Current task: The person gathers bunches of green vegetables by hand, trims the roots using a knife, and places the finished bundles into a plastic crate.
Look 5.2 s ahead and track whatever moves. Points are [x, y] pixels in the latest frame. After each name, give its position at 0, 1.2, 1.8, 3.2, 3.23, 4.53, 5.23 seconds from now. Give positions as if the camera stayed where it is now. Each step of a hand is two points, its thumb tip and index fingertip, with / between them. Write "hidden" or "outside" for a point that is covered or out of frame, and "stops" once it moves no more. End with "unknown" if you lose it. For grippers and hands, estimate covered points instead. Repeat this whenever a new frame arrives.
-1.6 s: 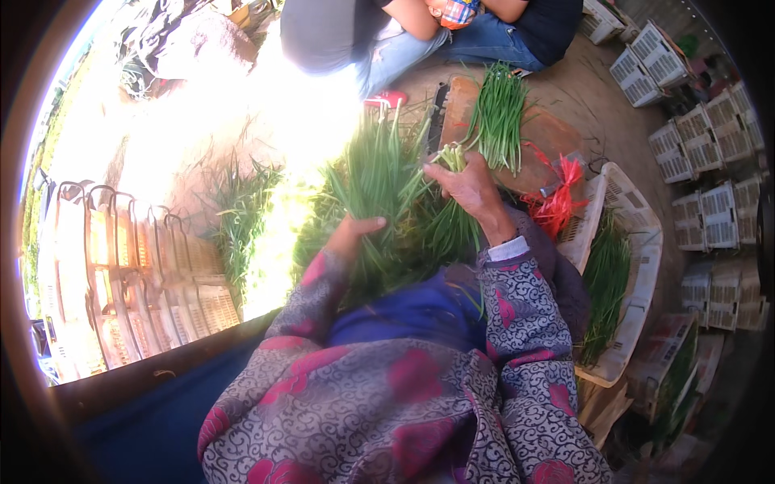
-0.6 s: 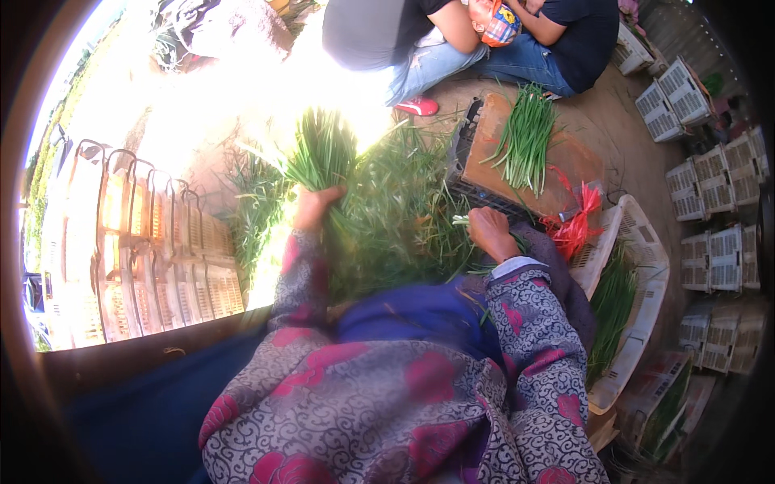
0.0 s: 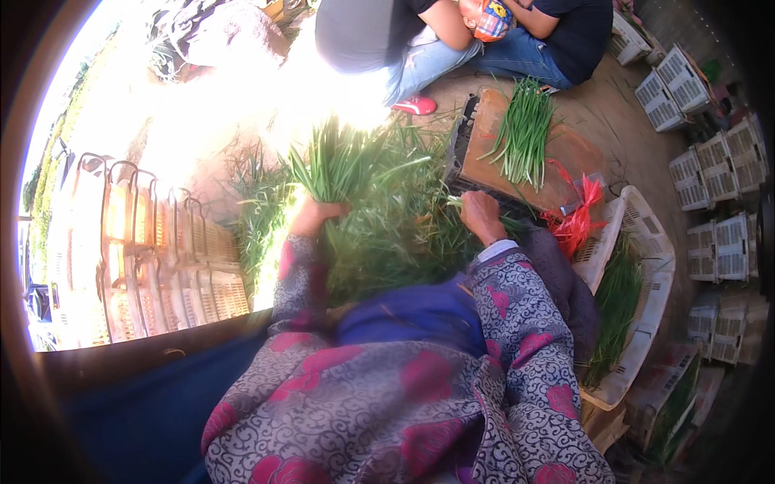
large leafy bunch of green stalks: [329, 179] [375, 189] [374, 185] [390, 197] [393, 197] [389, 193] [371, 190]
bunch of green stalks with aligned pale ends: [475, 215] [459, 218] [453, 218] [466, 209] [458, 209] [445, 228] [480, 227]
left hand: [347, 209]/[345, 190] [390, 215]/[388, 197] [390, 218]/[389, 206] [390, 231]/[410, 209] [390, 232]/[410, 210] [395, 222]/[401, 212] [391, 221]/[390, 209]
right hand: [466, 209]/[466, 202] [426, 180]/[434, 182] [428, 180]/[438, 176] [442, 164]/[448, 163] [436, 165]/[442, 164] [420, 198]/[421, 191] [462, 190]/[466, 189]

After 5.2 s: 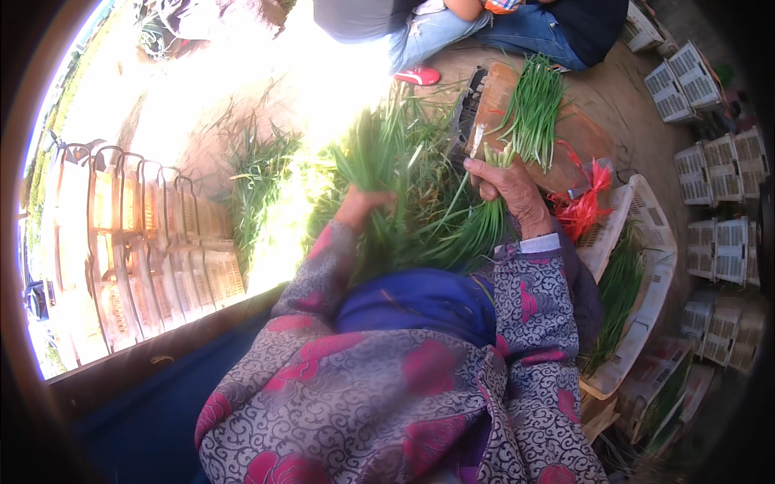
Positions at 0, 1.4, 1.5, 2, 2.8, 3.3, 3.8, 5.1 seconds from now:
large leafy bunch of green stalks: [372, 163] [373, 164] [364, 169] [388, 171] [373, 162] [395, 163] [401, 173] [368, 162]
bunch of green stalks with aligned pale ends: [488, 208] [481, 204] [482, 213] [444, 192] [470, 189] [457, 199] [464, 194] [510, 195]
left hand: [393, 197]/[391, 183] [388, 192]/[389, 184] [380, 195]/[380, 185] [385, 210]/[392, 207] [385, 199]/[384, 187] [411, 195]/[409, 181] [409, 208]/[413, 198] [381, 188]/[387, 185]
right hand: [471, 168]/[475, 167] [466, 162]/[463, 159] [484, 163]/[477, 158] [424, 180]/[426, 174] [442, 196]/[447, 188] [440, 162]/[441, 152] [455, 146]/[456, 145] [535, 144]/[537, 144]

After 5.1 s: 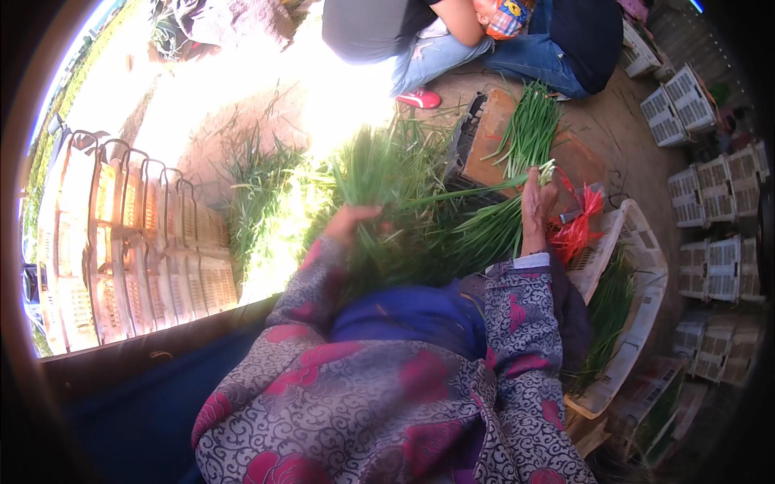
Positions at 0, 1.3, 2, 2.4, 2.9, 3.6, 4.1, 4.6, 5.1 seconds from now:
large leafy bunch of green stalks: [367, 181] [378, 182] [392, 183] [372, 181] [361, 181] [327, 160] [386, 167] [394, 175] [366, 176]
bunch of green stalks with aligned pale ends: [503, 218] [469, 225] [448, 227] [465, 235] [487, 220] [449, 235] [455, 230] stops
left hand: [379, 207]/[384, 205] [397, 211]/[394, 207] [410, 215]/[410, 200] [393, 208]/[393, 189] [378, 199]/[379, 200] [345, 183]/[347, 170] [406, 197]/[408, 181] [409, 210]/[409, 198] [382, 202]/[385, 195]
right hand: [528, 168]/[530, 168] [457, 190]/[455, 189] [428, 198]/[429, 198] [444, 208]/[453, 206] [516, 166]/[513, 169] [429, 198]/[433, 205] [437, 196]/[444, 191] [439, 193]/[444, 189] [451, 205]/[456, 201]

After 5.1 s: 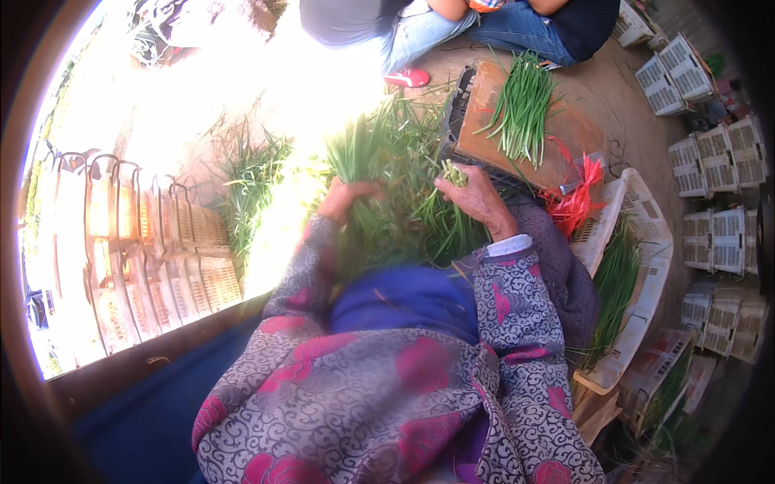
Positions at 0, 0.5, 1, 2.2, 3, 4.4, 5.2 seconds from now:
large leafy bunch of green stalks: [355, 161] [392, 170] [358, 167] [370, 168] [362, 166] [359, 162] [377, 165]
bunch of green stalks with aligned pale ends: [455, 206] [458, 192] [466, 209] [439, 197] [452, 194] [443, 198] [437, 186]
left hand: [373, 186]/[376, 179] [400, 201]/[411, 200] [378, 188]/[377, 183] [388, 191]/[389, 182] [383, 188]/[389, 185] [369, 191]/[368, 182] [386, 198]/[386, 188]
right hand: [444, 183]/[450, 179] [441, 145]/[446, 141] [465, 169]/[463, 167] [440, 143]/[440, 139] [425, 148]/[427, 149] [411, 158]/[418, 163] [428, 145]/[428, 140]

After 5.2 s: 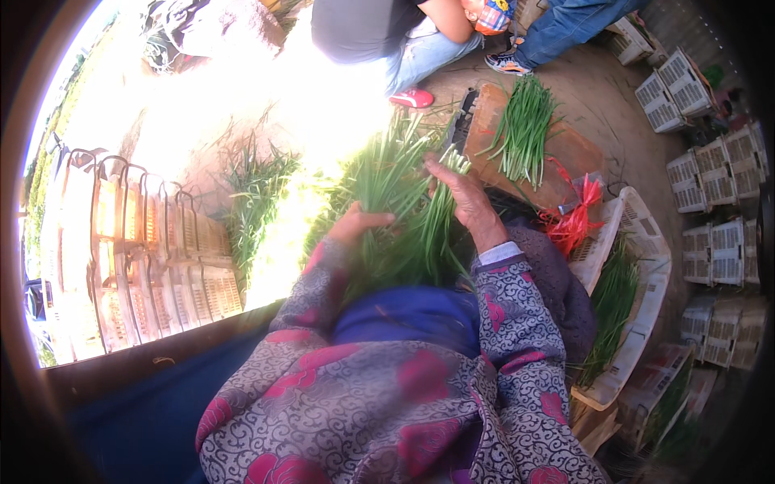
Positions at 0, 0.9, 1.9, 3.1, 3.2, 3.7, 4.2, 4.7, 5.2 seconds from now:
large leafy bunch of green stalks: [383, 184] [393, 167] [373, 178] [371, 172] [382, 176] [486, 266] [469, 226] [467, 299] [466, 287]
bunch of green stalks with aligned pale ends: [441, 206] [445, 219] [465, 223] [633, 238] [661, 279] [557, 362] [584, 362] [570, 427] [549, 414]
left hand: [390, 216]/[391, 206] [405, 180]/[408, 183] [390, 203]/[387, 192] [382, 172]/[390, 176] [387, 182]/[396, 183] [473, 297]/[487, 276] [453, 261]/[471, 237] [420, 322]/[462, 314] [438, 306]/[443, 304]
right hand: [433, 166]/[433, 161] [430, 170]/[437, 178] [460, 183]/[460, 180] [671, 170]/[664, 165] [679, 200]/[679, 194] [528, 337]/[541, 330] [543, 326]/[555, 317] [546, 408]/[556, 400] [499, 402]/[504, 397]

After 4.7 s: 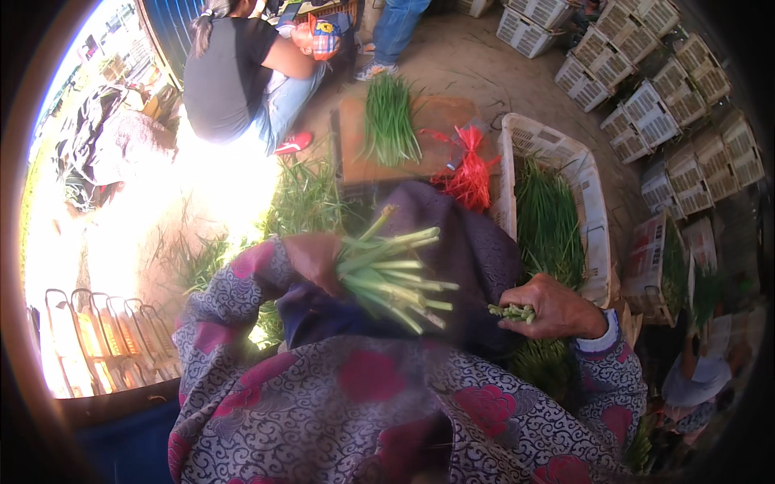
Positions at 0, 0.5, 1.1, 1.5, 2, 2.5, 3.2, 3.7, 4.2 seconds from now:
large leafy bunch of green stalks: [375, 269] [380, 263] [298, 216] [303, 220] [294, 218] [283, 214] [293, 212] [289, 219] [283, 228]
bunch of green stalks with aligned pale ends: [539, 333] [526, 337] [427, 299] [397, 277] stops
small bunch of a few green stalks: hidden hidden hidden hidden hidden [313, 196] [330, 199] [329, 201] hidden
left hand: [346, 304]/[380, 283] [362, 288]/[371, 288] [310, 235]/[315, 241] [311, 233]/[324, 237] [304, 230]/[311, 227] [302, 224]/[301, 212] [311, 226]/[311, 220] [307, 228]/[308, 221] [296, 233]/[300, 234]
right hand: [504, 328]/[510, 317] [471, 349]/[476, 343] [391, 292]/[375, 269] [405, 154]/[406, 150] [369, 216]/[366, 217] [301, 197]/[309, 202] [320, 192]/[320, 195] [315, 202]/[317, 198] [316, 210]/[325, 211]

